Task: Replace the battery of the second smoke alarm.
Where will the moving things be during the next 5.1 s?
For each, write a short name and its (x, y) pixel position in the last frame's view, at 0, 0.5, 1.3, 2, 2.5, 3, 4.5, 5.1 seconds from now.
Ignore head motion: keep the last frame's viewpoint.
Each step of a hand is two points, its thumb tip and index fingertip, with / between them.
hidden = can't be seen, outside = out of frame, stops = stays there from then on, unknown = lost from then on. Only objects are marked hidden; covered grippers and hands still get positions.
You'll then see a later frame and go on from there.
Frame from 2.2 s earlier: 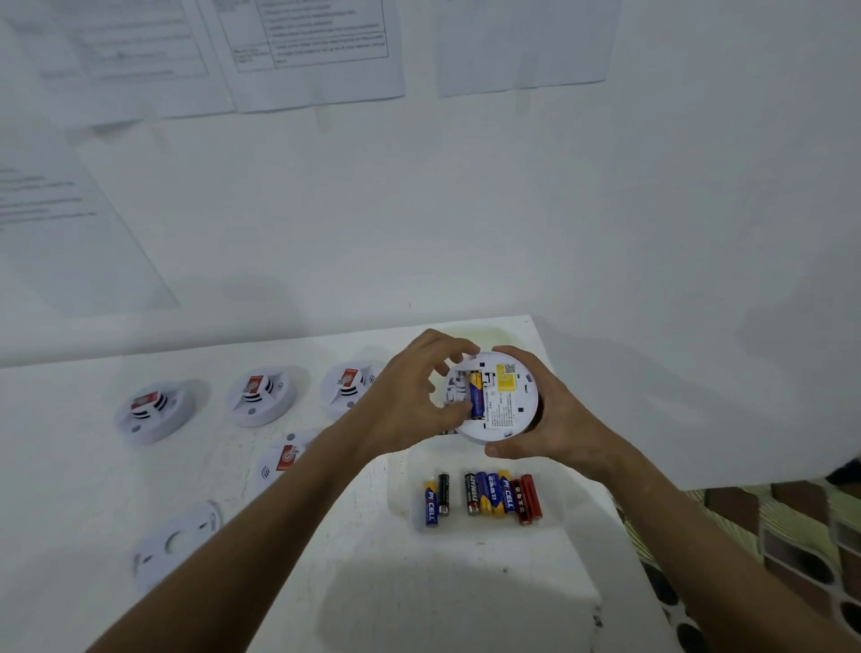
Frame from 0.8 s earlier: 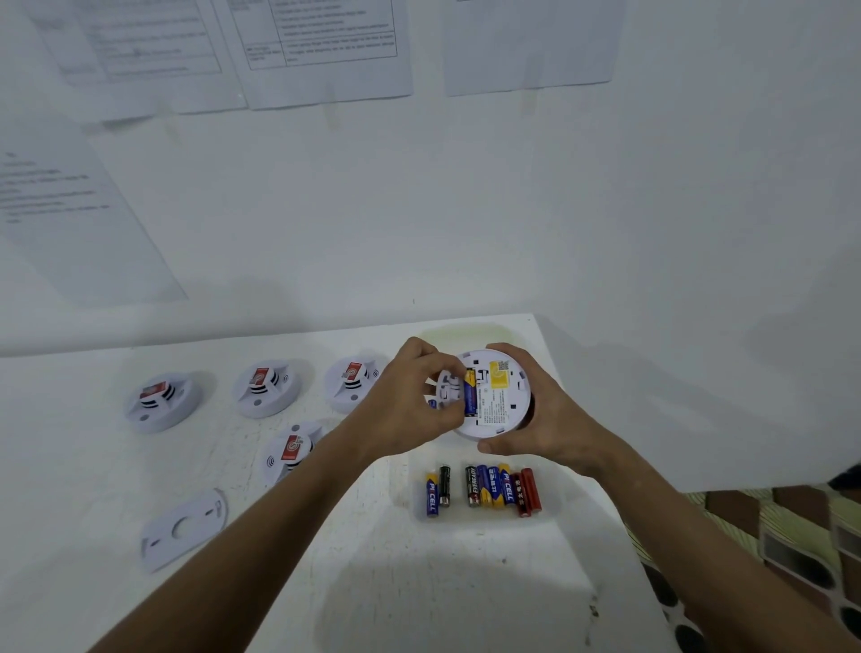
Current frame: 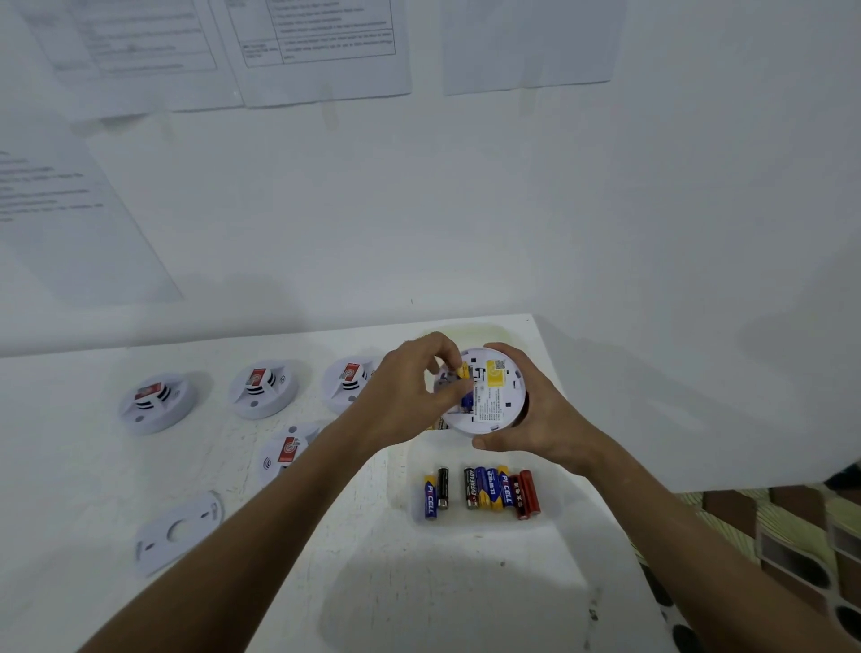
white round smoke alarm: (482, 390) (542, 386) (548, 416) (563, 451) (560, 451) (538, 446) (499, 445) (539, 459)
blue and yellow battery: (465, 388) (455, 392) (459, 413) stops
black Eveready battery: (471, 487) (471, 487) (471, 487) (471, 487) (473, 471) (508, 456) (469, 443) (509, 457)
left hand: (468, 377)/(457, 368) (461, 383)/(456, 373) (470, 419)/(463, 408) (480, 511)/(482, 457) (485, 501)/(481, 438) (514, 481)/(514, 407) (472, 465)/(461, 372) (448, 503)/(468, 408)
right hand: (476, 446)/(477, 357) (537, 441)/(539, 353) (545, 476)/(544, 381) (559, 517)/(558, 417) (557, 517)/(557, 418) (531, 508)/(529, 409) (502, 510)/(491, 406) (540, 528)/(531, 421)

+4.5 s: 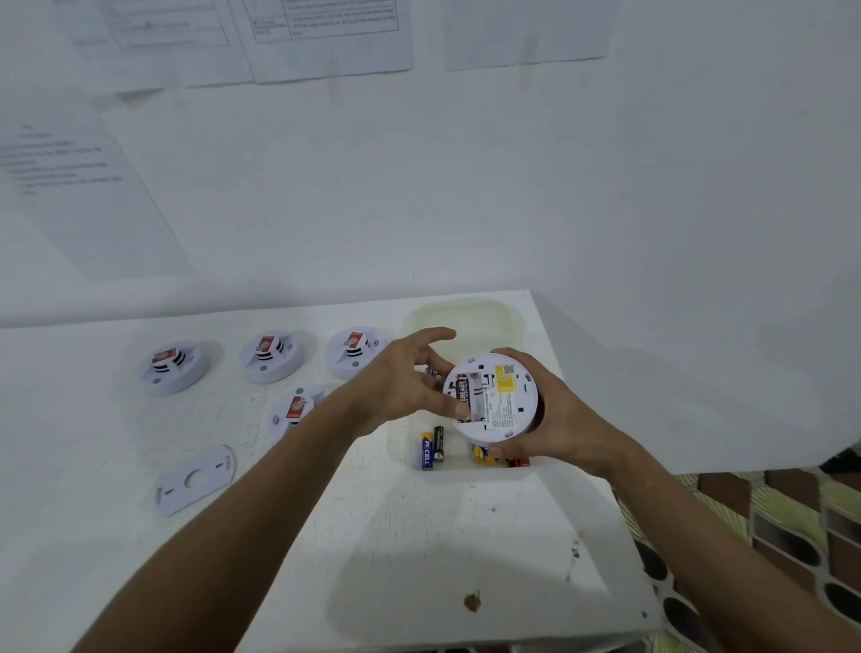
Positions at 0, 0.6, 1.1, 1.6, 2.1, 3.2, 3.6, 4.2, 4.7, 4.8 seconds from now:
white round smoke alarm: (491, 397) (528, 411) (529, 412) (529, 411) (527, 409) (294, 392) (212, 403) (225, 431) (243, 437) (241, 434)
white mounting plate: (195, 479) (195, 479) (195, 479) (195, 479) (195, 479) (195, 479) (195, 479) (195, 479) (192, 473) (185, 462)
black Eveready battery: (463, 396) (499, 408) (501, 409) (501, 407) (500, 407) (262, 394) (180, 410) (198, 429) (215, 437) (214, 434)
black battery: (439, 444) (439, 444) (446, 439) (451, 442) (461, 387) (268, 392) (183, 408) (222, 429) (239, 436) (236, 434)
left hand: (465, 414)/(457, 333) (444, 456)/(464, 370) (450, 449)/(466, 360) (458, 450)/(475, 369) (459, 384)/(447, 310) (275, 446)/(248, 323) (181, 460)/(166, 348) (166, 478)/(171, 402) (177, 503)/(194, 426) (164, 496)/(183, 430)
right hand: (492, 455)/(484, 363) (527, 471)/(522, 377) (528, 471)/(526, 379) (527, 468)/(525, 380) (525, 468)/(522, 376) (298, 448)/(288, 359) (212, 460)/(210, 373) (211, 488)/(234, 398) (226, 496)/(251, 404) (225, 494)/(250, 402)

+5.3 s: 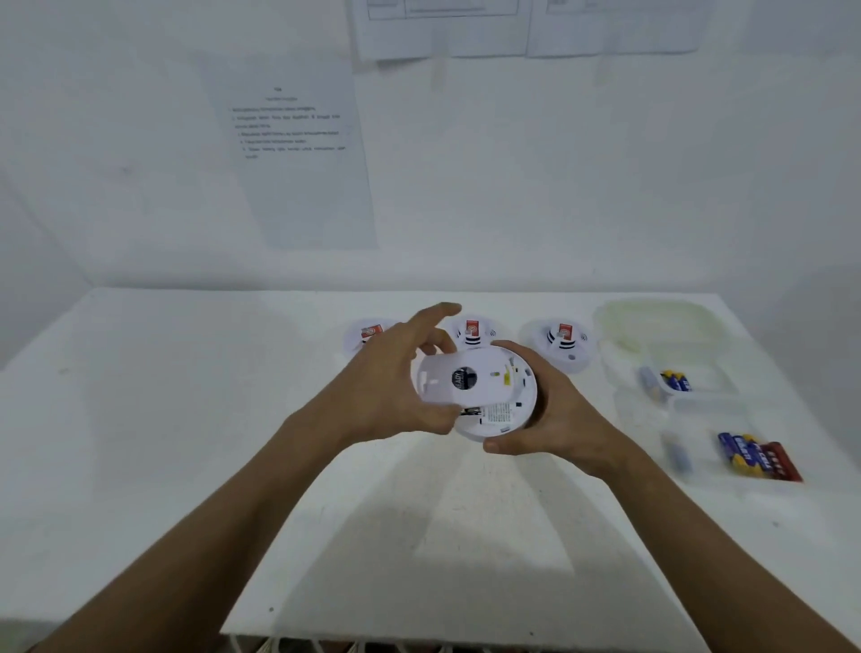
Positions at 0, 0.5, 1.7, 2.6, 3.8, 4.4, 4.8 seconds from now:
white round smoke alarm: (492, 394) (482, 397) (476, 399) (449, 384) (446, 386) (431, 391) (401, 400)
left hand: (456, 415)/(459, 309) (473, 418)/(478, 325) (459, 427)/(466, 341) (419, 437)/(406, 333) (428, 433)/(426, 350) (423, 439)/(423, 353) (388, 444)/(395, 361)
right hand: (487, 448)/(483, 353) (476, 452)/(475, 355) (474, 450)/(470, 361) (449, 440)/(443, 348) (448, 436)/(447, 344) (434, 446)/(431, 348) (408, 452)/(405, 360)

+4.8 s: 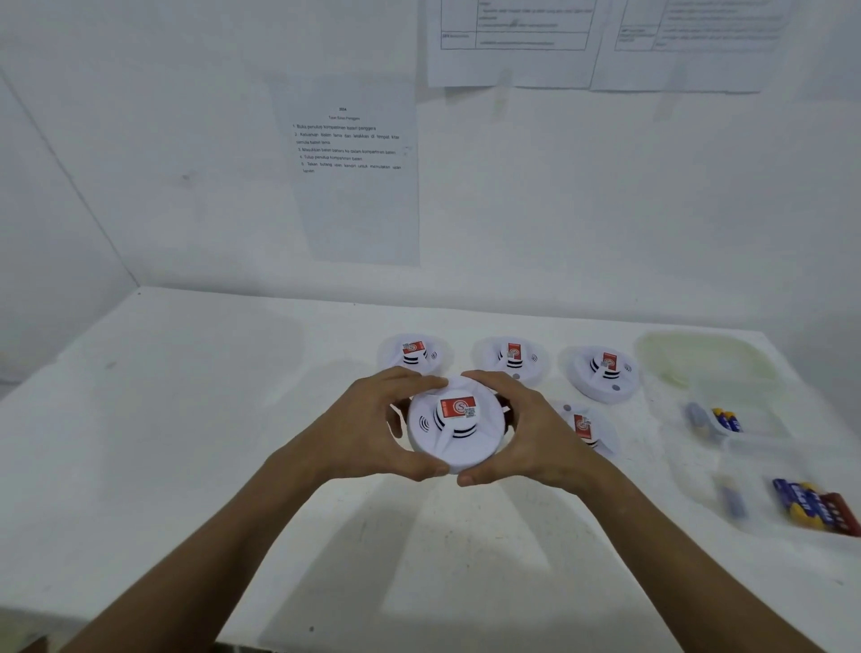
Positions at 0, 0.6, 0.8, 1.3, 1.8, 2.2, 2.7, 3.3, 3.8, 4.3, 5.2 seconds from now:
left hand: (447, 467)/(452, 383) (429, 464)/(436, 386) (430, 462)/(437, 385) (440, 454)/(449, 380) (446, 449)/(445, 363) (446, 451)/(450, 369) (450, 466)/(452, 379) (451, 456)/(455, 372) (452, 449)/(451, 372) (451, 460)/(450, 395) (427, 407)/(426, 359)
right hand: (460, 476)/(459, 381) (440, 474)/(444, 384) (439, 471)/(445, 384) (450, 469)/(454, 381) (456, 461)/(462, 371) (457, 464)/(463, 370) (460, 471)/(467, 385) (459, 462)/(471, 373) (461, 452)/(476, 377) (455, 462)/(469, 395) (447, 421)/(465, 358)

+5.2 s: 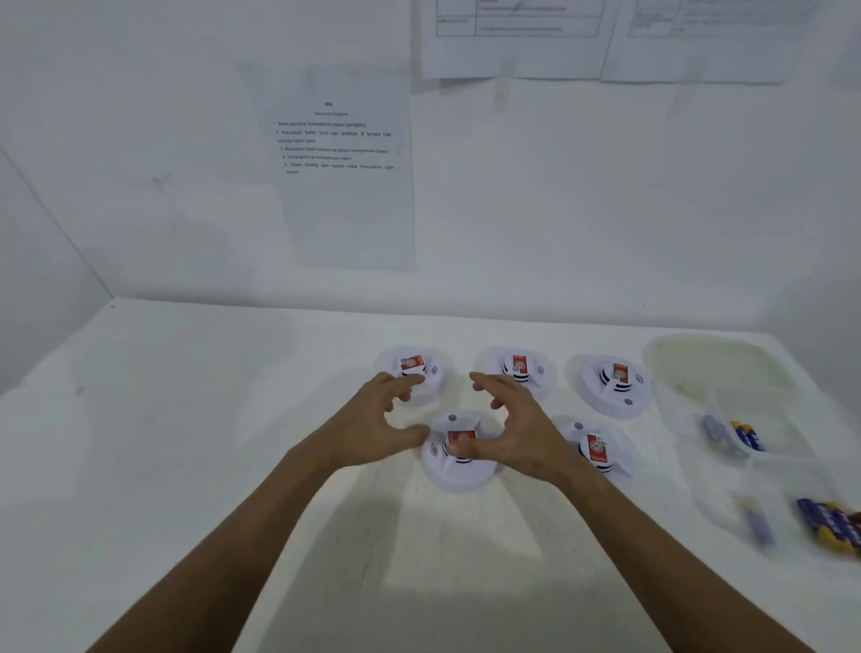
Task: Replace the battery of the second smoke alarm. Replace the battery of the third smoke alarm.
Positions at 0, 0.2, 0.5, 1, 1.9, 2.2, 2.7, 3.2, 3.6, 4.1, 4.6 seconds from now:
white round smoke alarm: (412, 373) (412, 373) (412, 373) (432, 362) (641, 384) (645, 390) (643, 370) (632, 377) (647, 369) (674, 377) (683, 388)
white mounting plate: hidden hidden hidden hidden (634, 378) (640, 384) (639, 364) (629, 369) (642, 358) (670, 367) (679, 380)
left hand: (431, 433)/(427, 378) (407, 391)/(399, 345) (392, 397)/(386, 353) (421, 395)/(412, 342) (631, 431)/(627, 356) (630, 432)/(627, 355) (605, 405)/(592, 353) (652, 439)/(634, 340) (639, 414)/(635, 334) (636, 410)/(631, 366) (679, 413)/(658, 352)
right hand: (452, 446)/(469, 375) (428, 408)/(440, 343) (416, 397)/(429, 337) (432, 402)/(435, 327) (647, 445)/(635, 351) (647, 451)/(640, 355) (673, 416)/(655, 334) (664, 414)/(640, 346) (676, 409)/(657, 341) (673, 447)/(666, 335) (662, 451)/(666, 347)

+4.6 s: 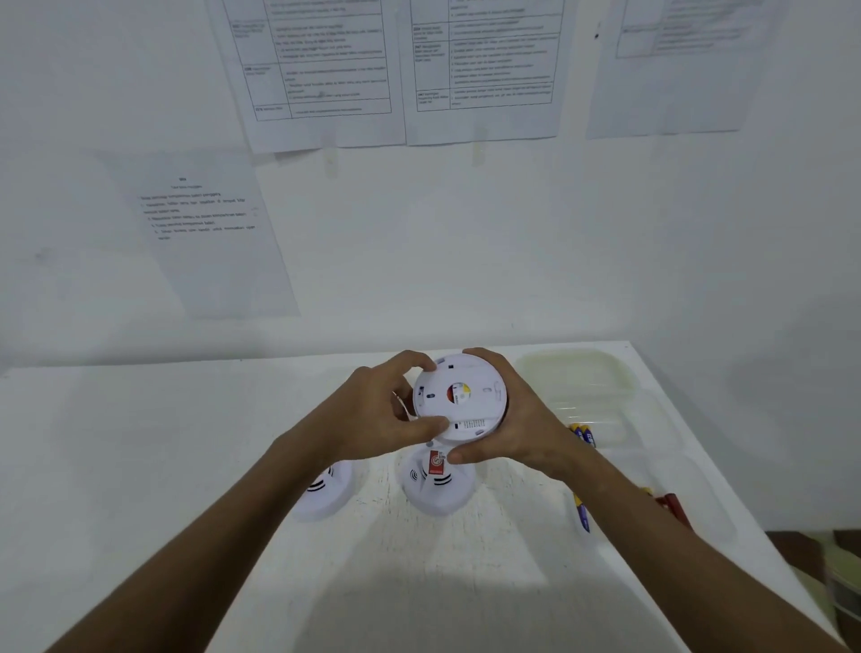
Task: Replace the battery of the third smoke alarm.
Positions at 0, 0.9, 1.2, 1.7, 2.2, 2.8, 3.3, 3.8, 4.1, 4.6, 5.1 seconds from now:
white round smoke alarm: (460, 399) (447, 425) (438, 428) (437, 434) (473, 448) (488, 495) (523, 465) (575, 450) (583, 448) (596, 454) (610, 442)
white mounting plate: (460, 392) (445, 420) (437, 421) (431, 427) (393, 464) (400, 551) stops
blue and yellow battery: hidden hidden hidden hidden (444, 451) (461, 496) (489, 463) (545, 448) (555, 446) (568, 453) (588, 447)
left hand: (447, 421)/(437, 369) (448, 460)/(425, 416) (442, 463)/(415, 421) (441, 469)/(421, 419) (392, 508)/(378, 472) (393, 597)/(378, 559) (487, 484)/(484, 424) (553, 475)/(553, 422) (566, 476)/(564, 420) (580, 486)/(570, 431) (599, 455)/(602, 422)
right hand: (454, 457)/(460, 364) (436, 472)/(440, 390) (425, 472)/(431, 395) (416, 479)/(433, 405) (467, 510)/(467, 419) (481, 563)/(484, 458) (509, 535)/(517, 424) (564, 511)/(572, 412) (572, 505)/(579, 412) (583, 504)/(591, 418) (601, 498)/(602, 410)

